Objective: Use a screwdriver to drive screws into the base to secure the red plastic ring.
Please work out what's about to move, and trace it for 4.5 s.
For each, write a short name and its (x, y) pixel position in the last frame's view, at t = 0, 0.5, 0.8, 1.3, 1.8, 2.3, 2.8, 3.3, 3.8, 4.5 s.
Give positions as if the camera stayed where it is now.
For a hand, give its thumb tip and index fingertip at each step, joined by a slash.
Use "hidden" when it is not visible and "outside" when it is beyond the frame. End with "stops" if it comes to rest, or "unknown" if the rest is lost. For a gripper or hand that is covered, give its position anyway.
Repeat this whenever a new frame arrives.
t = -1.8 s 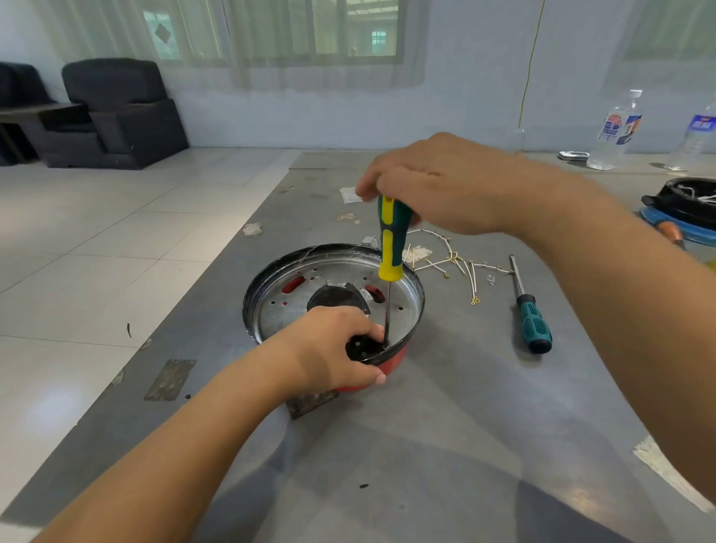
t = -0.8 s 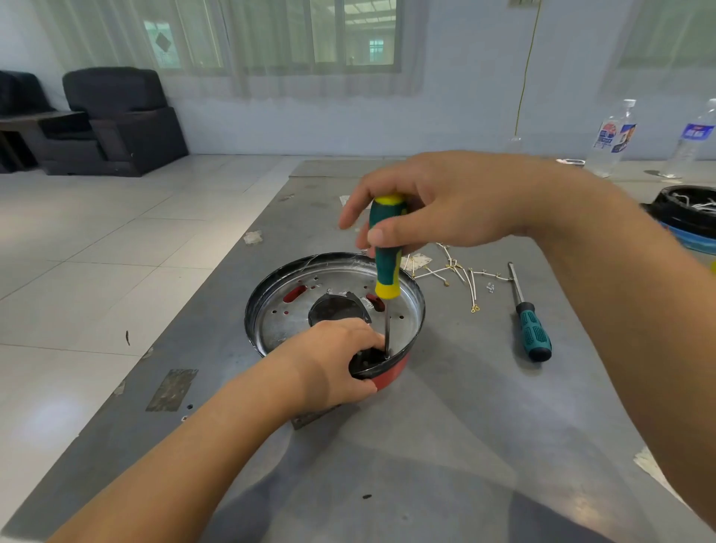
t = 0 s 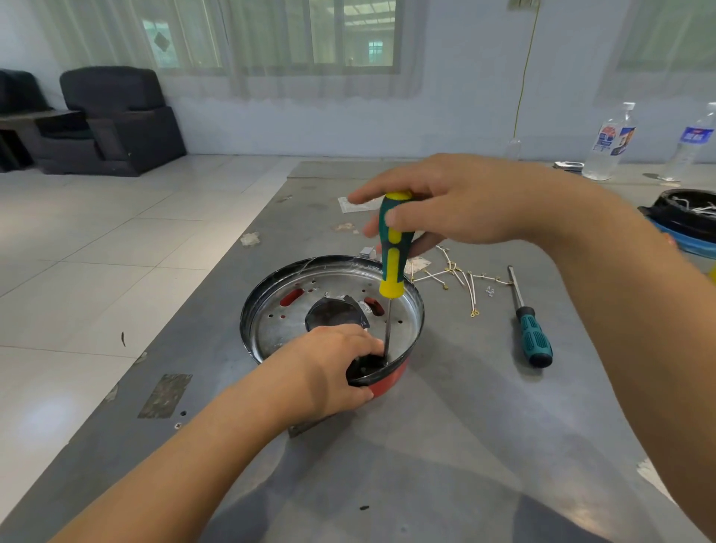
green and yellow screwdriver: (393, 275) (383, 278) (389, 280) (394, 277) (390, 282) (393, 286) (389, 281) (390, 280) (442, 250) (468, 337)
left hand: (377, 384)/(391, 342) (377, 383)/(391, 345) (377, 384)/(391, 342) (376, 384)/(390, 344) (378, 381)/(391, 338) (376, 381)/(389, 338) (375, 384)/(387, 341) (396, 387)/(390, 351) (367, 300)/(365, 329) (419, 369)/(398, 341)
right hand: (386, 216)/(349, 208) (365, 217)/(345, 223) (381, 210)/(337, 209) (395, 214)/(354, 198) (356, 211)/(360, 226) (363, 213)/(401, 235) (368, 221)/(374, 226) (365, 248)/(374, 220) (453, 223)/(476, 209) (446, 332)/(472, 331)

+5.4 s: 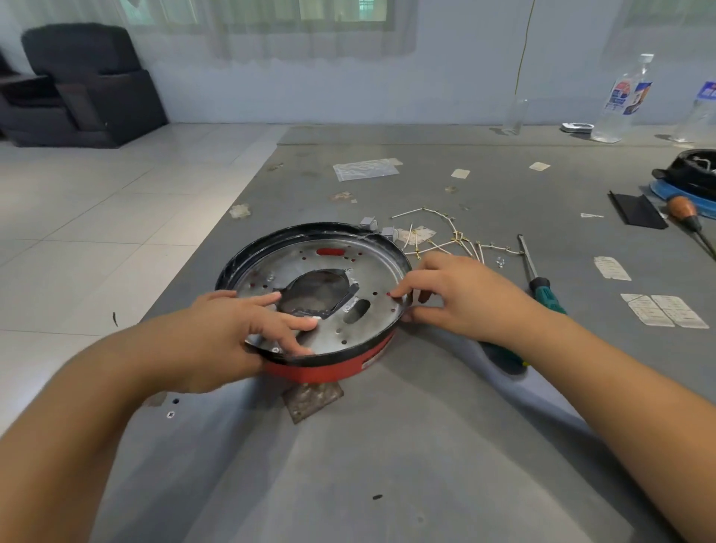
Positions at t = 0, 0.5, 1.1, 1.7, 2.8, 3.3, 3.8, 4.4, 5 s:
round metal base with red plastic ring: (314, 297) (304, 293) (305, 288) (304, 288) (315, 287) (315, 286) (320, 284) (323, 284) (322, 290)
left hand: (269, 364)/(311, 365) (372, 369)/(364, 282) (370, 336)/(366, 274) (372, 336)/(366, 267) (341, 362)/(371, 294) (336, 363)/(368, 295) (354, 355)/(374, 290) (360, 355)/(374, 289) (372, 282)/(377, 260)
right hand: (404, 311)/(391, 292) (376, 329)/(380, 315) (392, 315)/(389, 317) (392, 314)/(385, 322) (386, 338)/(370, 350) (393, 328)/(400, 346) (504, 247)/(502, 248) (501, 251)/(490, 253) (397, 249)/(394, 233)

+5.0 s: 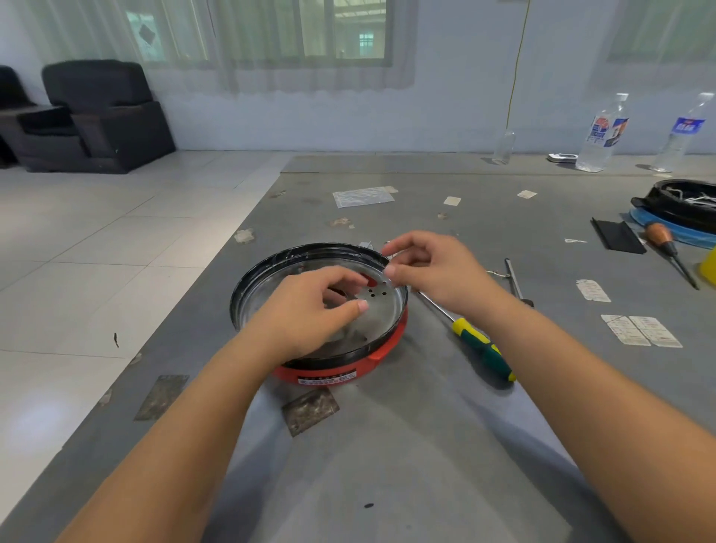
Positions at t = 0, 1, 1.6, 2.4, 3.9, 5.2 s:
green and yellow screwdriver: (467, 333) (467, 333) (466, 321) (393, 286) (386, 273) (366, 233)
small silver screw: hidden hidden hidden (313, 263) (324, 290) (360, 323)
left hand: (365, 303)/(370, 283) (349, 290)/(351, 297) (347, 290)/(359, 300) (305, 262)/(310, 256) (321, 287)/(319, 293) (353, 372)/(347, 325)
right hand: (389, 273)/(386, 259) (396, 273)/(392, 267) (443, 301)/(443, 297) (376, 281)/(361, 276) (362, 275)/(345, 277) (360, 205)/(359, 210)

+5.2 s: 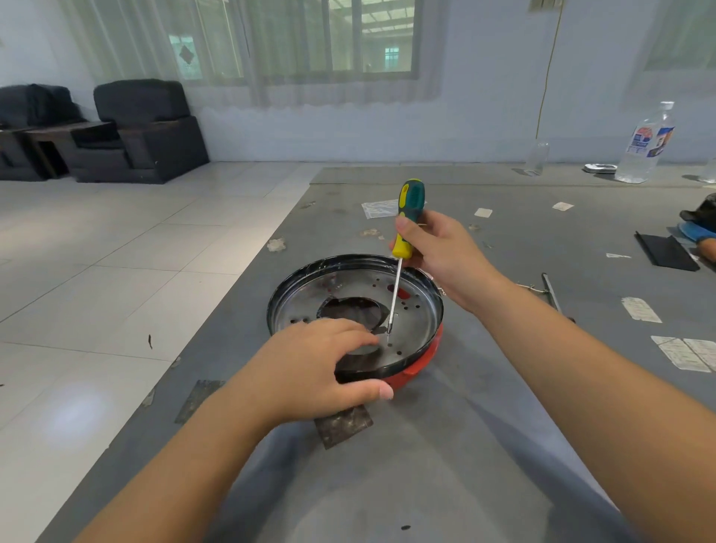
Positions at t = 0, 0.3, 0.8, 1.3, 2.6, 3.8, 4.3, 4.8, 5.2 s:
green and yellow screwdriver: (403, 245) (398, 252) (392, 261) (394, 260) (387, 266) (394, 273) (388, 281) (390, 283) (396, 289)
small silver screw: (388, 335) (389, 350) (387, 358) (386, 360) (386, 360) hidden hidden hidden hidden
left hand: (390, 387)/(381, 338) (372, 398)/(370, 346) (379, 384)/(371, 347) (379, 383)/(371, 347) (379, 384)/(370, 346) (394, 357)/(386, 334) (401, 339)/(402, 336) (400, 321)/(400, 314) (405, 324)/(402, 313)
right hand: (396, 217)/(394, 222) (391, 226)/(387, 221) (385, 236)/(380, 228) (388, 237)/(382, 227) (382, 251)/(373, 231) (378, 216)/(390, 196) (381, 214)/(333, 200) (381, 207)/(340, 201) (349, 225)/(400, 231)

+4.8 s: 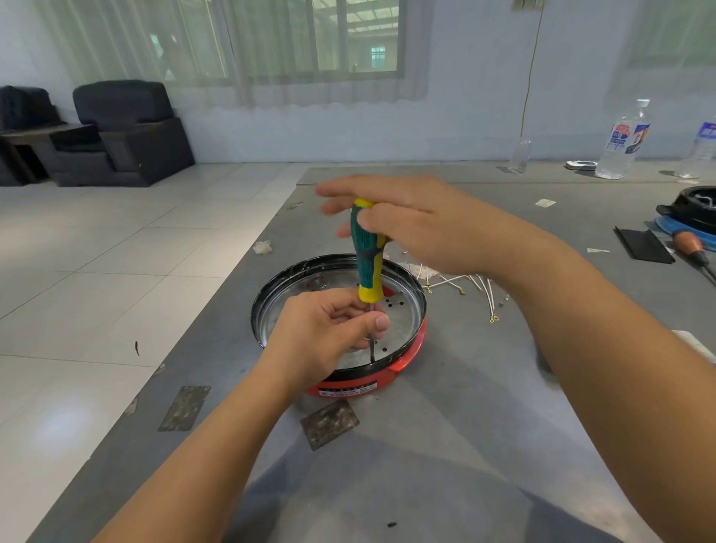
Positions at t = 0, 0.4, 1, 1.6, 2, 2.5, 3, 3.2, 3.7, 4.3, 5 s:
green and yellow screwdriver: (370, 283) (375, 290) (372, 291) (366, 288) (371, 291) (374, 287) (377, 289) (374, 287) (370, 291) (361, 289) (359, 293)
left hand: (383, 320)/(383, 313) (388, 323)/(385, 313) (390, 322)/(380, 315) (382, 324)/(370, 324) (391, 325)/(384, 317) (386, 322)/(387, 314) (382, 322)/(385, 321) (386, 326)/(372, 330) (388, 325)/(377, 321) (381, 392)/(369, 330) (369, 384)/(365, 343)
right hand: (358, 208)/(318, 203) (326, 227)/(379, 231) (323, 229)/(359, 231) (341, 215)/(340, 218) (330, 228)/(383, 226) (340, 224)/(383, 218) (341, 234)/(353, 226) (339, 221)/(351, 214) (335, 232)/(346, 225) (362, 233)/(326, 185) (344, 252)/(332, 214)

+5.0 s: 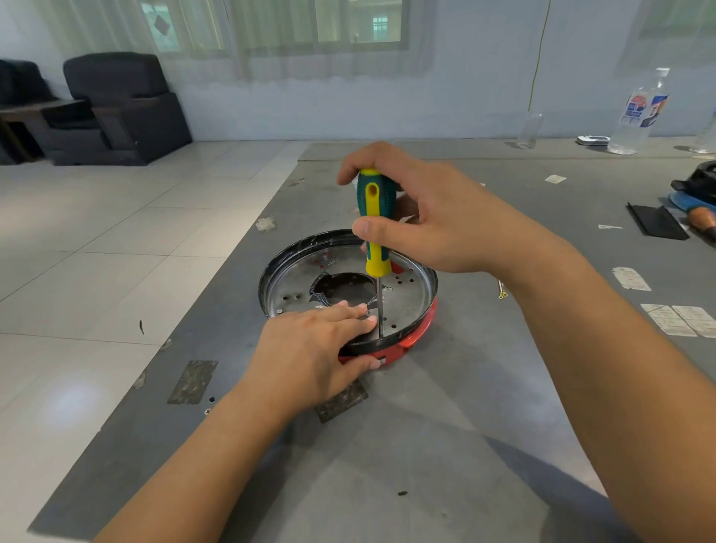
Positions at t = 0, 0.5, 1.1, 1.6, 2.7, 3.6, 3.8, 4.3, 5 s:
green and yellow screwdriver: (378, 256) (378, 253) (381, 251) (429, 245) (473, 306) (468, 312) stops
left hand: (378, 358)/(374, 318) (378, 359)/(374, 317) (394, 356)/(380, 314) (354, 277)/(355, 296) (425, 324)/(396, 299) (338, 357)/(368, 344) (391, 358)/(386, 307) (372, 376)/(382, 312) (363, 372)/(372, 297)
right hand: (355, 221)/(342, 179) (367, 200)/(340, 168) (372, 201)/(347, 157) (436, 235)/(446, 217) (456, 307)/(467, 305) (416, 265)/(407, 264) (414, 278)/(407, 258) (417, 263)/(407, 262) (367, 362)/(381, 332)

